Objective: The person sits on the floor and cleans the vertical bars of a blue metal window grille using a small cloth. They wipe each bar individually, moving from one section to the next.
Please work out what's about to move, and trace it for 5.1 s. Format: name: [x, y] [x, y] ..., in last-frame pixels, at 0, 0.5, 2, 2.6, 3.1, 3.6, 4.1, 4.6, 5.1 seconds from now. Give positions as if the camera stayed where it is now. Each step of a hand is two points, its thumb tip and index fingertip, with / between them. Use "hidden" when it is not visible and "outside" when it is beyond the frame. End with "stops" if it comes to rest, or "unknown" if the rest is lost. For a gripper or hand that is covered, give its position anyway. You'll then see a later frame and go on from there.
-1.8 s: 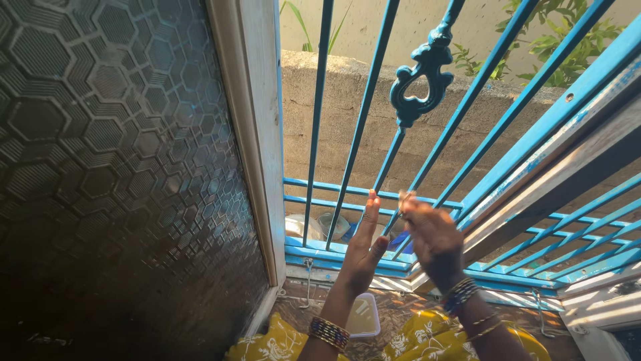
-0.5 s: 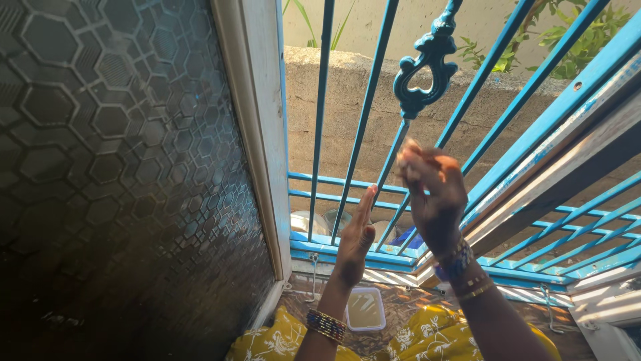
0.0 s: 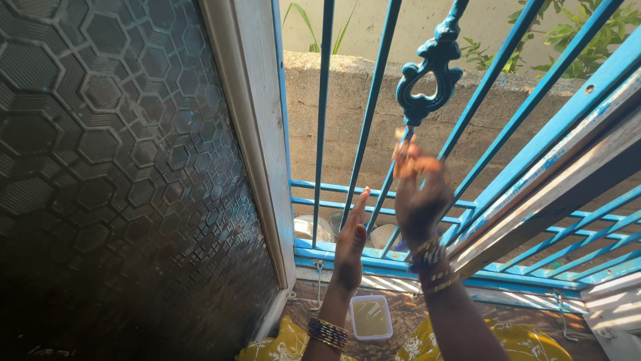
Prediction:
small cloth: [403, 137] [394, 175] [384, 188] [406, 267] [400, 281] [394, 292] [390, 302] hidden hidden
left hand: [358, 226]/[364, 192] [352, 227]/[361, 193] [343, 217]/[365, 205] [375, 232]/[378, 235] [385, 290]/[369, 297] [384, 286]/[371, 298] [378, 284]/[371, 297] [363, 274]/[366, 287] [344, 257]/[354, 262]
right hand: [402, 162]/[408, 165] [392, 184]/[398, 173] [390, 192]/[380, 187] [410, 269]/[405, 265] [394, 310]/[391, 305] [386, 312]/[380, 301] [389, 308]/[389, 299] [387, 303]/[384, 302] [396, 297]/[390, 298]

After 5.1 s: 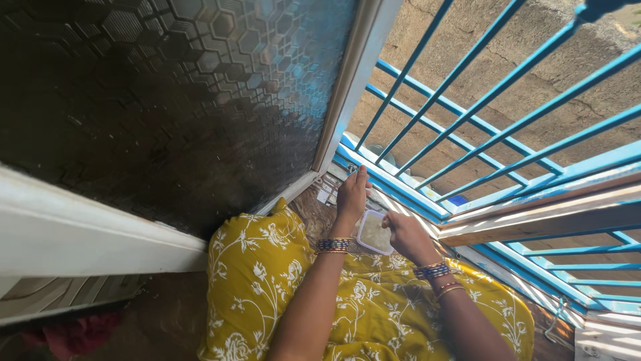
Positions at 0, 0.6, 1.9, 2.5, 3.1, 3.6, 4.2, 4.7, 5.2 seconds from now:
small cloth: hidden hidden [495, 49] [565, 34] [554, 38] outside outside outside outside
left hand: [362, 167]/[368, 178] [353, 159]/[364, 171] [413, 97]/[443, 83] [424, 102]/[465, 85] [421, 104]/[464, 88] [417, 97]/[469, 77] [404, 89]/[459, 66] [401, 89]/[454, 62] [392, 87]/[445, 60]
right hand: [392, 225]/[385, 223] [382, 209]/[389, 218] [489, 68]/[506, 53] [555, 52]/[573, 35] [543, 67]/[558, 38] outside outside outside outside

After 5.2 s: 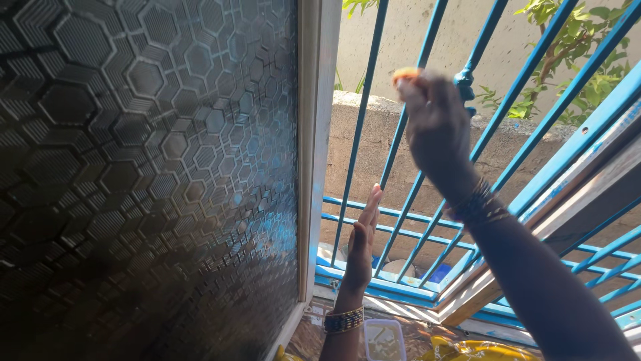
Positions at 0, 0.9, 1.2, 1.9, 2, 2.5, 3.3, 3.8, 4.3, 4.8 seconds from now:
small cloth: [403, 82] [420, 27] [409, 71] [391, 145] [379, 180] [399, 152] [393, 135] [390, 124] [375, 194] [378, 193]
left hand: [355, 224]/[379, 191] [356, 225]/[378, 192] [351, 222]/[376, 191] [331, 218]/[359, 189] [334, 218]/[361, 189] [332, 218]/[360, 190] [327, 219]/[354, 190] [326, 219]/[351, 192] [339, 224]/[362, 197] [348, 221]/[367, 197]
right hand: [406, 96]/[405, 85] [420, 57]/[419, 47] [424, 49]/[422, 35] [400, 161]/[394, 149] [387, 190]/[380, 177] [393, 166]/[397, 163] [395, 136]/[399, 135] [400, 136]/[400, 133] [378, 202]/[373, 190] [382, 197]/[382, 193]

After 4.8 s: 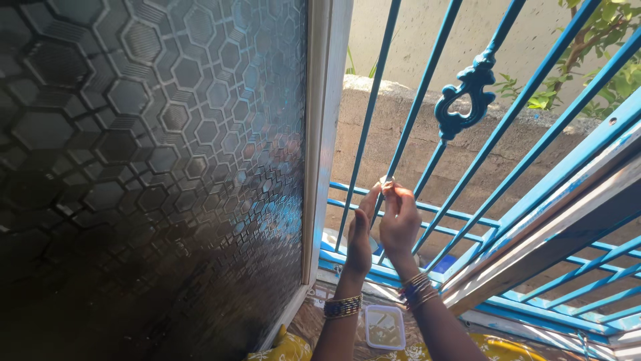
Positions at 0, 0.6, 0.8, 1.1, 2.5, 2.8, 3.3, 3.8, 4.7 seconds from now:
small cloth: [387, 183] [389, 174] [403, 127] [386, 152] [427, 39] outside hidden hidden [400, 134]
left hand: [355, 210]/[375, 186] [348, 211]/[372, 184] [349, 212]/[372, 184] [354, 213]/[374, 184] [356, 218]/[380, 189] [354, 218]/[378, 189] [363, 221]/[382, 192] [355, 223]/[375, 193] [339, 214]/[363, 187]
right hand: [391, 187]/[391, 183] [396, 168]/[391, 155] [417, 129]/[410, 116] [394, 155]/[397, 142] [451, 31]/[443, 36] outside outside [430, 59]/[434, 49] [409, 163]/[402, 149]

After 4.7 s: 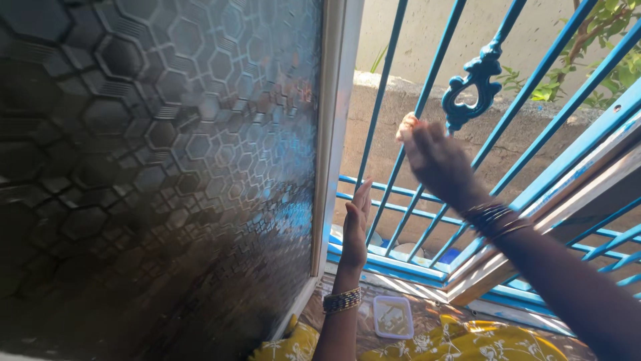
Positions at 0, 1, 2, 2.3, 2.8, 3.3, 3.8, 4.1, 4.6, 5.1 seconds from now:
small cloth: [406, 126] [397, 178] [392, 193] [381, 210] [374, 240] [383, 232] [381, 226] [376, 230] [367, 235] [360, 240]
left hand: [346, 205]/[368, 179] [347, 205]/[376, 185] [338, 203]/[364, 184] [347, 204]/[371, 185] [369, 208]/[386, 193] [372, 209]/[389, 194] [365, 206]/[388, 195] [363, 208]/[388, 197] [346, 207]/[374, 192] [344, 207]/[370, 192]
right hand: [414, 156]/[408, 141] [399, 176]/[399, 171] [395, 207]/[389, 195] [389, 226]/[377, 214] [375, 248]/[375, 240] [380, 234]/[382, 230] [380, 229]/[382, 224] [364, 264]/[365, 265] [374, 230]/[374, 225] [354, 256]/[353, 251]

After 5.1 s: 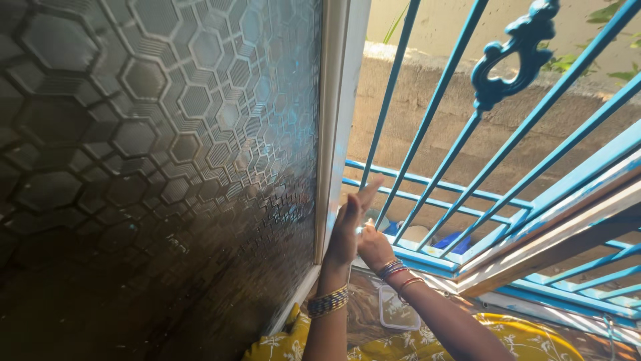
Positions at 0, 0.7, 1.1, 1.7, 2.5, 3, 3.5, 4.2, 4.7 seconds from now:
small cloth: [366, 227] [408, 179] [407, 150] [396, 133] [375, 100] [389, 35] [397, 13] outside outside
left hand: [349, 196]/[378, 178] [366, 200]/[385, 170] [370, 202]/[384, 166] [356, 201]/[374, 166] [339, 195]/[359, 157] [344, 197]/[359, 155] [341, 197]/[364, 157] stops
right hand: [358, 243]/[357, 239] [400, 196]/[398, 186] [413, 164]/[406, 145] [384, 202]/[383, 188] [379, 122]/[374, 104] [395, 65]/[389, 45] [405, 17]/[411, 21] outside outside

